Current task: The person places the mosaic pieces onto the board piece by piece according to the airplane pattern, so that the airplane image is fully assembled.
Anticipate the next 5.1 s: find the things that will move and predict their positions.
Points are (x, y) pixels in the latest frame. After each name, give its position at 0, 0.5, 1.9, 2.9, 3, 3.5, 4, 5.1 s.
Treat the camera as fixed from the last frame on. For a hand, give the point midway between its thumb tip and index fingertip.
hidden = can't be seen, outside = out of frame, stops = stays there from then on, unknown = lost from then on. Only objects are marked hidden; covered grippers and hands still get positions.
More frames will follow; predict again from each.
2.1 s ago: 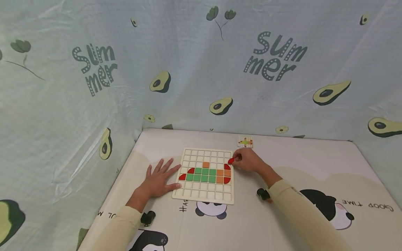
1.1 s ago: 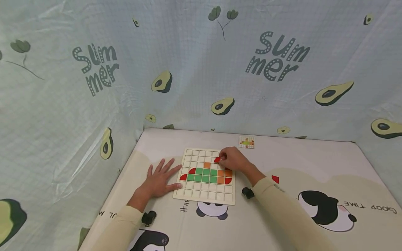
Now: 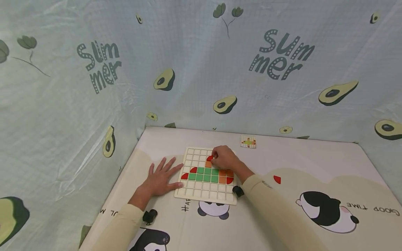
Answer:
orange square mosaic tile: (274, 200) (274, 200) (274, 200) (273, 200) (273, 200) (263, 197) (249, 196) (226, 191)
right hand: (210, 160) (209, 159) (247, 177) (272, 200) (272, 200) (263, 198) (248, 197) (226, 192)

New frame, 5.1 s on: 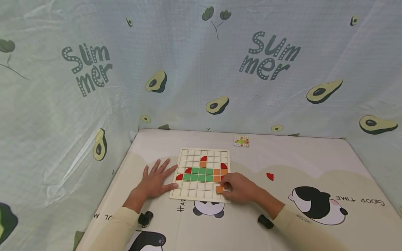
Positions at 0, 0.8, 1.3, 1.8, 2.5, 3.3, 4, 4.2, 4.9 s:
orange square mosaic tile: (220, 190) (206, 187) (203, 186) stops
red quarter-circle mosaic tile: (270, 176) (270, 176) (270, 176) (270, 176) (270, 176) (270, 174) (269, 176) (267, 176) (258, 178)
right hand: (220, 191) (208, 188) (203, 187) (201, 186) (212, 180) (269, 175) (269, 178) (267, 178) (258, 180)

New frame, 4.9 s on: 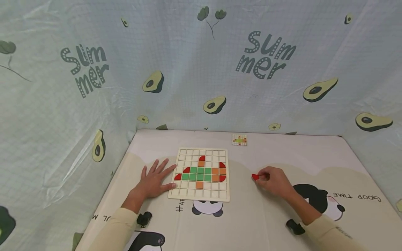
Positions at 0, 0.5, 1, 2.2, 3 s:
red quarter-circle mosaic tile: (256, 177) (246, 179) (237, 183) (208, 193) (199, 192)
right hand: (256, 179) (247, 181) (236, 185) (208, 196) (199, 195)

